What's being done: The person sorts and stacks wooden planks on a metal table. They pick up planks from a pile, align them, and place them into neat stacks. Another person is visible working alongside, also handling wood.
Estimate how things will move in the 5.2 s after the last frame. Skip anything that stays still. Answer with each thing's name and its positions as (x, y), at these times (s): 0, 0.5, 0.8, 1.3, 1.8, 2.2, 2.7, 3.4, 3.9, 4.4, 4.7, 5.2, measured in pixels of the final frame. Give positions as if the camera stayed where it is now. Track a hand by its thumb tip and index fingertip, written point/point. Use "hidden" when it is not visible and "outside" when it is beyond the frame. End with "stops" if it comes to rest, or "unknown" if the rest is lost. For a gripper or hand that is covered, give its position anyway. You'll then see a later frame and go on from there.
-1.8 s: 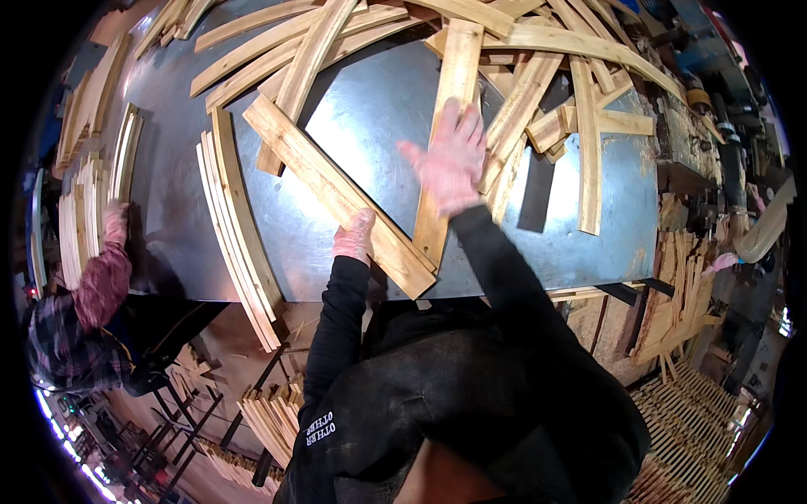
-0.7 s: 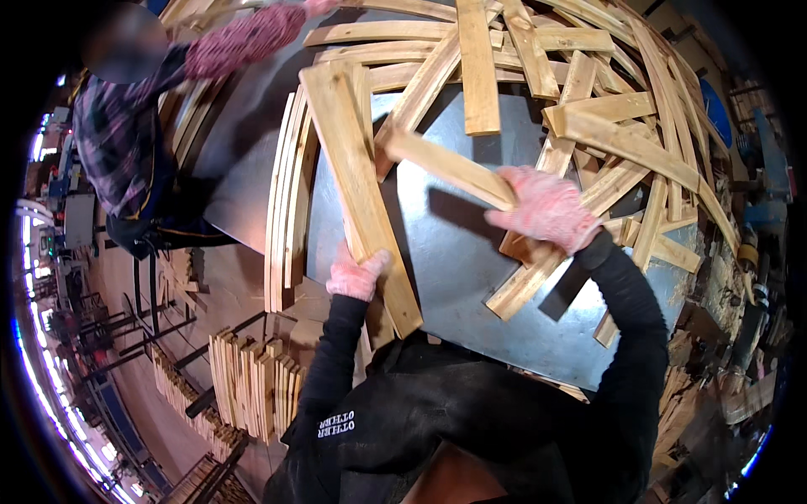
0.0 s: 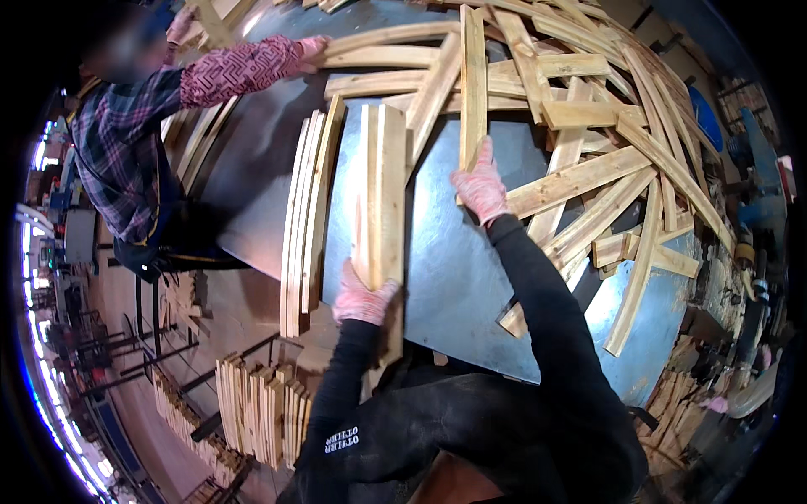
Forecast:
stack of pale wooden planks: (309, 208) (309, 208) (309, 208) (309, 208) (309, 208) (309, 208) (309, 208) (318, 230) stops
small bundle of wooden planks: (381, 220) (369, 245) (353, 245) (374, 220) (363, 237) (330, 244) (330, 244) hidden hidden hidden hidden hidden
yellowish wooden plank: (391, 220) (377, 244) (360, 243) hidden hidden hidden hidden hidden hidden hidden hidden hidden
knotty wooden plank: (580, 180) (580, 180) (580, 180) (580, 180) (580, 180) (580, 180) (580, 180) (580, 180) (601, 161) (465, 257) (427, 251) (445, 236)
flat wooden plank: (473, 94) (425, 91) (406, 109) (420, 201) (443, 207) (450, 207) (389, 248) (264, 210) (262, 229) stops
brown-streaked wooden plank: (432, 88) (432, 88) (370, 120) (384, 231) (399, 229) (402, 224) (402, 224) (330, 231) hidden hidden hidden hidden
tan wooden plank: (599, 217) (599, 217) (599, 217) (599, 217) (599, 217) (599, 217) (599, 217) (599, 217) (599, 217) (599, 217) (554, 177) (449, 254)
pale wooden plank: (564, 157) (564, 157) (564, 157) (564, 157) (564, 157) (564, 157) (564, 157) (564, 157) (564, 157) (564, 157) (564, 157) (563, 206)
left hand: (395, 282)/(346, 259) (391, 312)/(345, 298) (375, 302)/(333, 286) (386, 268)/(341, 251) (366, 259)/(331, 251) (383, 280)/(357, 257) (393, 288)/(375, 281) (256, 268)/(245, 259) (386, 284)/(375, 254) (450, 299)/(466, 297) (433, 299)/(430, 287) (455, 274)/(448, 267)
right hand: (454, 168)/(492, 134) (386, 142)/(438, 113) (375, 158)/(427, 126) (411, 275)/(444, 227) (428, 283)/(454, 228) (435, 293)/(458, 243) (394, 305)/(408, 271) (342, 305)/(347, 267) (576, 164)/(580, 123) (541, 214)/(528, 185) (567, 177)/(566, 154) (524, 190)/(568, 170)

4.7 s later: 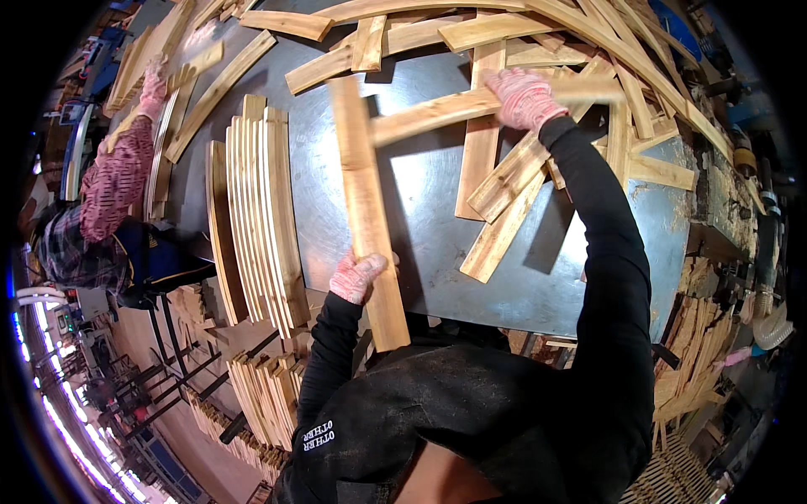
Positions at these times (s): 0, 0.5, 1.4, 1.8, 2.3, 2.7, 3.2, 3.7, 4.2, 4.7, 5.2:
stack of pale wooden planks: (262, 214) (262, 214) (262, 214) (262, 214) (262, 214) (262, 214) (262, 214) (262, 214) (262, 214) (262, 214) (283, 214)
knotty wooden plank: (368, 214) (392, 194) (376, 224) (311, 205) (345, 221) (342, 222) hidden hidden hidden hidden hidden
flat wooden plank: (223, 233) (223, 233) (223, 233) (223, 233) (223, 233) (223, 233) (223, 233) (230, 214) (225, 220) (231, 217) (222, 229)
tan wooden plank: (485, 103) (398, 212) (388, 234) hidden hidden hidden hidden hidden hidden hidden hidden
pale wooden plank: (482, 136) (483, 127) (375, 207) (328, 204) (352, 219) (349, 218) hidden hidden hidden hidden hidden
pair of wooden planks: (527, 157) (527, 157) (496, 202) (427, 224) (377, 179) (360, 205) (310, 186) (296, 190) (296, 190) (296, 190) (293, 197)
reddish wooden plank: hidden hidden hidden hidden hidden hidden (274, 186) (331, 181) (254, 222) (230, 230) (244, 200)
left hand: (380, 260)/(378, 249) (408, 229)/(403, 225) (374, 225)/(369, 218) (337, 248)/(302, 234) (369, 272)/(317, 241) (351, 267)/(327, 247) (292, 250)/(281, 248) (257, 246)/(230, 244) (226, 253)/(225, 249) (235, 254)/(218, 247) (259, 207)/(242, 211)
right hand: (498, 99)/(492, 76) (452, 125)/(494, 91) (475, 268)/(519, 219) (458, 222)/(409, 200) (372, 239)/(385, 226) (361, 287)/(386, 269) (319, 257)/(346, 216) (325, 201)/(327, 179) (241, 227)/(250, 214) (267, 216)/(269, 193) (318, 211)/(337, 187)

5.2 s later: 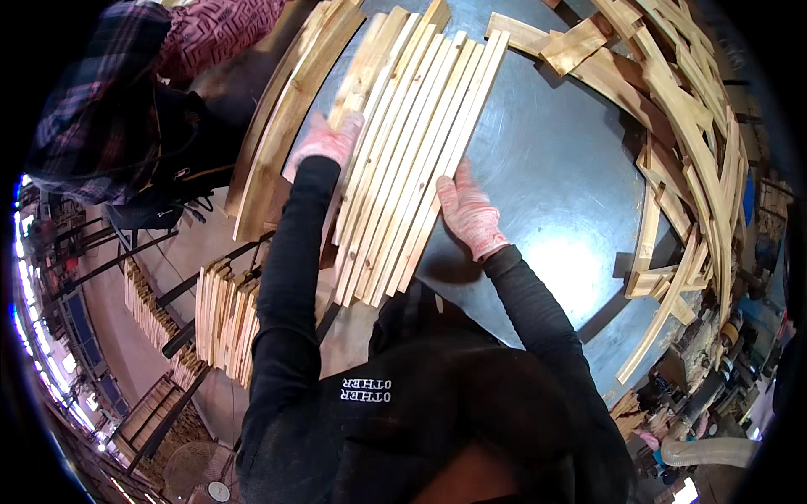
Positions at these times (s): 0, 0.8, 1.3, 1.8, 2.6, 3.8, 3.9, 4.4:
stack of pale wooden planks: (406, 157) (458, 1) (408, 124) (375, 145) (374, 116) (422, 211) stops
long wooden plank: hidden (563, 138) (563, 138) (563, 138) (561, 141) (509, 197) (506, 171) (537, 202)
long wooden plank: hidden hidden hidden hidden hidden (608, 90) (595, 142) (643, 296)
left hand: (369, 126)/(330, 112) outside (351, 138)/(345, 123) (337, 142)/(302, 120) (394, 188)/(357, 134) (501, 306)/(507, 271) (500, 279)/(491, 232) (507, 172)/(478, 131)
right hand: (443, 178)/(466, 160) outside (423, 174)/(465, 137) (438, 178)/(449, 120) (638, 221)/(638, 167) (612, 124)/(628, 103) (585, 186)/(603, 168) (617, 315)/(614, 301)

